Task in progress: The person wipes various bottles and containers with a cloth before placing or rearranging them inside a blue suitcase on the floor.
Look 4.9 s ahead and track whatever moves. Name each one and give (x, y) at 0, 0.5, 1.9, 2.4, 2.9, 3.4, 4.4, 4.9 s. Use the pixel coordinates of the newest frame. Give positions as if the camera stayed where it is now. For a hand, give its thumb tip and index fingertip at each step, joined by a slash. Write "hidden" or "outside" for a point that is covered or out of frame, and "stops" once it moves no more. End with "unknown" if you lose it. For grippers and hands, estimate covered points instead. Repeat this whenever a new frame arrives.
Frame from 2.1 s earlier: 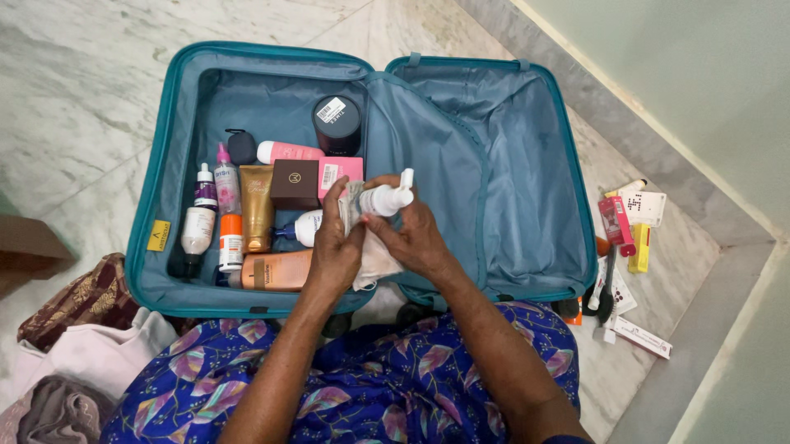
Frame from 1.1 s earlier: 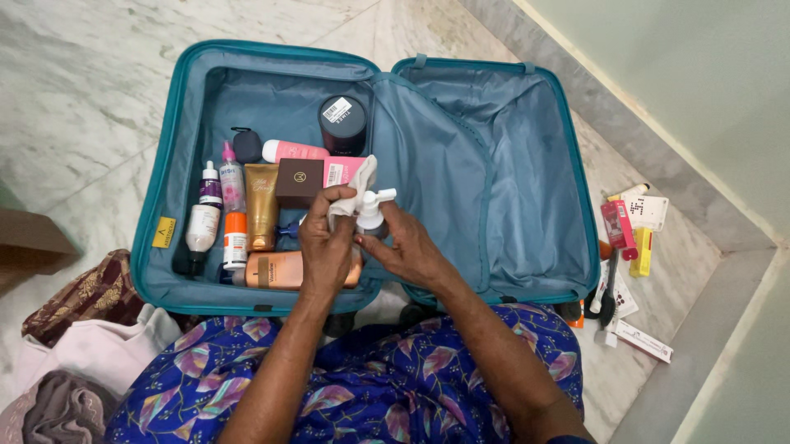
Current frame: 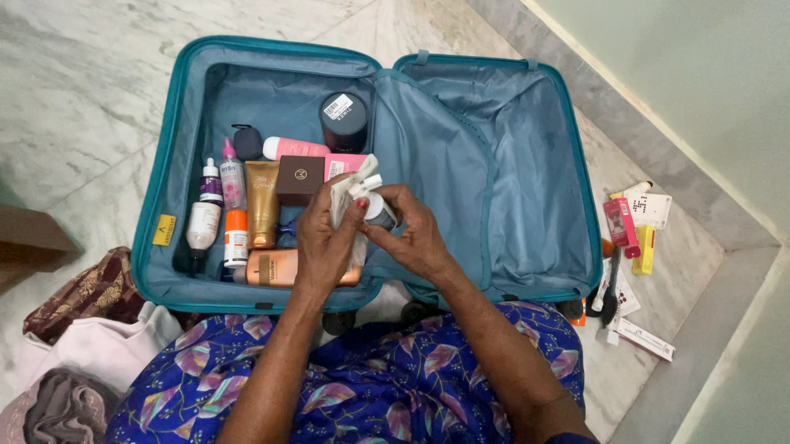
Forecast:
small white pump bottle: (375, 205) (384, 216) (388, 215) (390, 206) (371, 220) (384, 195) (336, 145) (283, 137)
white wiping cloth: (351, 200) (353, 216) (359, 211) (355, 216) (351, 226) (365, 197) (369, 244) (280, 193)
left hand: (361, 203)/(354, 179) (356, 209)/(361, 184) (365, 215)/(361, 190) (356, 208)/(352, 183) (352, 199)/(351, 187) (369, 216)/(365, 197) (339, 211)/(332, 205) (261, 182)/(254, 168)
right hand: (363, 228)/(372, 198) (412, 195)/(386, 196) (408, 191)/(387, 211) (396, 211)/(382, 199) (371, 223)/(362, 207) (378, 205)/(374, 191) (333, 141)/(326, 139) (267, 155)/(280, 132)

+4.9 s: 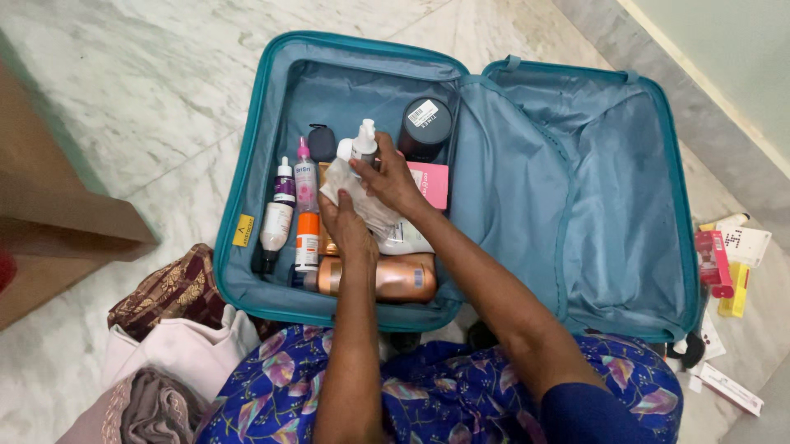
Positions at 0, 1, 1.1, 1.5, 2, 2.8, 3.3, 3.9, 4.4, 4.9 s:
small white pump bottle: (365, 144) (356, 135) (356, 133) (384, 143) stops
white wiping cloth: (360, 201) (362, 188) (363, 187) (362, 195) (440, 241) (654, 311) (691, 293) (697, 292) (706, 302) (699, 298)
small orange bottle with white label: (668, 346) (668, 346) (668, 346) (668, 346) (668, 346) (668, 346) (668, 346) (668, 346) (681, 325) (665, 333)
left hand: (343, 189)/(337, 175) (354, 188)/(336, 172) (354, 190)/(335, 173) (353, 193)/(336, 175) (455, 243)/(442, 220) (653, 306)/(654, 293) (691, 289)/(687, 269) (696, 290)/(687, 270) (703, 300)/(697, 277) (695, 299)/(690, 278)
right hand: (352, 164)/(365, 140) (372, 138)/(372, 129) (373, 141)/(374, 130) (375, 163)/(384, 159) (451, 220)/(454, 217) (677, 316)/(670, 294) outside (644, 340)/(669, 317) (644, 342)/(677, 328) (655, 346)/(675, 337)

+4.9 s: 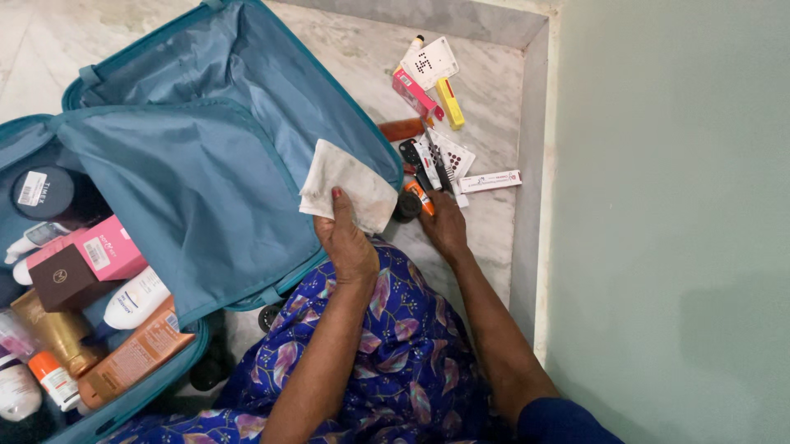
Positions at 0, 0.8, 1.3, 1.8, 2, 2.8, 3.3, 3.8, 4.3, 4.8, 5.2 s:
white wiping cloth: (347, 185) (265, 207) (124, 310) (97, 324) (102, 323) (60, 345) (55, 352) outside (95, 321) (63, 340) (54, 330)
small orange bottle with white label: (420, 197) (377, 191) (125, 312) (92, 317) (92, 320) (31, 346) (31, 353) outside (81, 299) (87, 370) (75, 349)
left hand: (338, 192)/(334, 173) (265, 220)/(263, 194) (118, 323)/(125, 285) (94, 338)/(103, 298) (143, 334)/(133, 304) (111, 344)/(80, 315) (109, 351)/(70, 326) (11, 375)/outside (132, 328)/(64, 301) (84, 347)/(65, 326) (66, 342)/(53, 301)
right hand: (421, 212)/(429, 194) (386, 205)/(378, 180) (153, 288)/(130, 247) (126, 293)/(108, 250) (129, 295)/(104, 257) outside outside (154, 365)/(177, 366) (116, 306)/(102, 282) (118, 366)/(120, 350) (110, 346)/(91, 309)

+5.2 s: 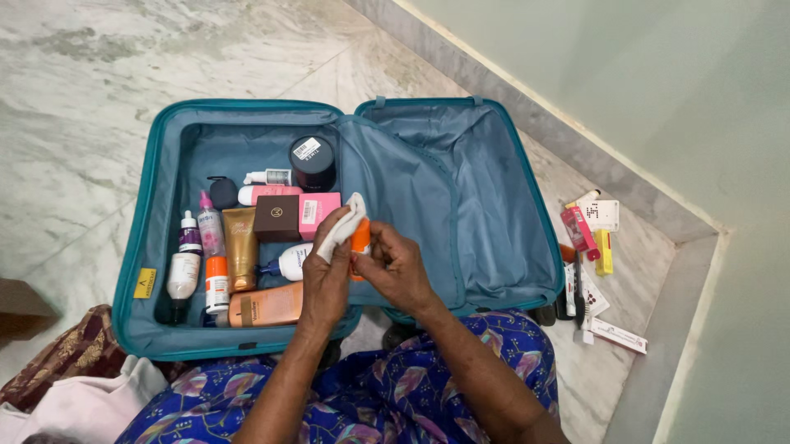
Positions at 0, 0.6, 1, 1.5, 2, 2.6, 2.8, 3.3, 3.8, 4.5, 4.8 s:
white wiping cloth: (343, 226) (368, 241) (353, 230) (375, 237) (366, 230) (351, 252) (362, 229) (379, 229) (361, 238) (367, 236) (357, 267)
small orange bottle with white label: (360, 244) (378, 219) (373, 234) (390, 211) (386, 217) (364, 246) (376, 225) (394, 244) (411, 239) (389, 249) (396, 243)
left hand: (348, 237)/(351, 208) (371, 260)/(362, 220) (365, 250)/(352, 210) (378, 260)/(364, 214) (375, 256)/(360, 213) (359, 251)/(350, 201) (370, 254)/(353, 207) (376, 262)/(372, 222) (324, 230)/(346, 212) (372, 254)/(363, 214) (362, 259)/(359, 244)
right hand: (356, 256)/(359, 226) (379, 233)/(372, 206) (371, 246)/(369, 207) (392, 223)/(396, 189) (381, 229)/(376, 200) (365, 259)/(357, 223) (370, 243)/(367, 210) (403, 214)/(386, 200) (393, 237)/(392, 202) (372, 238)/(370, 208) (371, 253)/(372, 230)

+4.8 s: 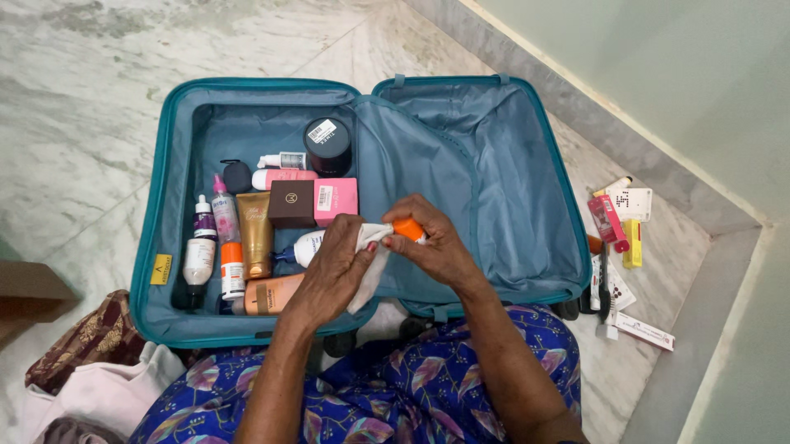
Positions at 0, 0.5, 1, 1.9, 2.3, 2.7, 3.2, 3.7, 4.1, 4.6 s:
white wiping cloth: (369, 257) (371, 302) (375, 285) (378, 247) (365, 242) (359, 231) (377, 242) (371, 246) (372, 248) (370, 261)
small orange bottle with white label: (410, 232) (421, 230) (402, 249) (390, 228) (375, 238) (378, 250) (387, 216) (383, 224) stops
left hand: (374, 248)/(371, 232) (365, 252)/(355, 257) (364, 272)/(364, 235) (393, 256)/(373, 218) (375, 247)/(349, 211) (361, 241)/(361, 209) (383, 263)/(365, 211) (388, 251)/(359, 202) (384, 263)/(360, 203) (377, 245)/(353, 194)
right hand: (384, 243)/(384, 218) (397, 218)/(397, 216) (377, 250)/(374, 229) (399, 211)/(389, 198) (390, 233)/(361, 215) (386, 238)/(373, 208) (383, 221)/(382, 194) (388, 230)/(383, 200) (379, 242)/(369, 210) (387, 239)/(389, 194)

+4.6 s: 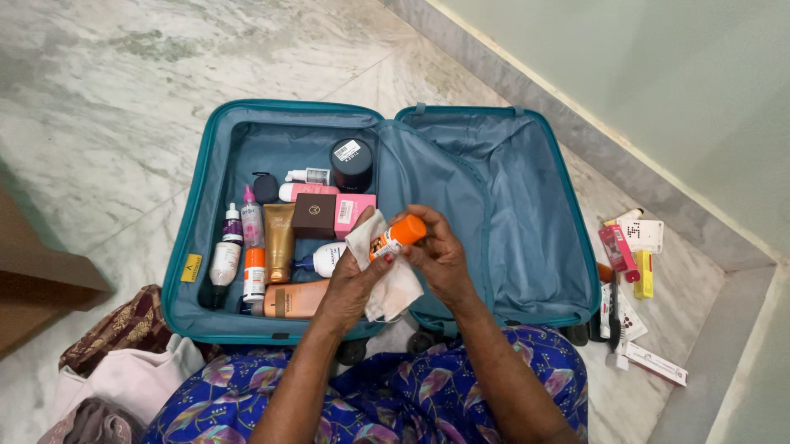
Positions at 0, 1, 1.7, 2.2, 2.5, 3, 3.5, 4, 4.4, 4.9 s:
white wiping cloth: (385, 271) (389, 236) (390, 242) (372, 230) (395, 237) (397, 240) (379, 235) (388, 234) (390, 238) (389, 232)
small orange bottle with white label: (396, 238) (404, 235) (393, 241) (385, 246) (406, 218) (408, 219) (391, 238) (401, 229) (405, 219) (405, 219)
left hand: (392, 256)/(373, 209) (377, 261)/(387, 219) (376, 264)/(391, 223) (367, 258)/(372, 209) (391, 263)/(395, 222) (393, 269)/(398, 223) (399, 254)/(375, 212) (392, 255)/(383, 218) (393, 250)/(384, 214) (395, 260)/(389, 217)
right hand: (402, 251)/(406, 210) (393, 248)/(394, 218) (388, 250)/(388, 214) (383, 251)/(379, 222) (404, 234)/(396, 207) (411, 231)/(407, 199) (393, 244)/(387, 212) (399, 241)/(395, 212) (402, 230)/(405, 202) (397, 239)/(400, 203)

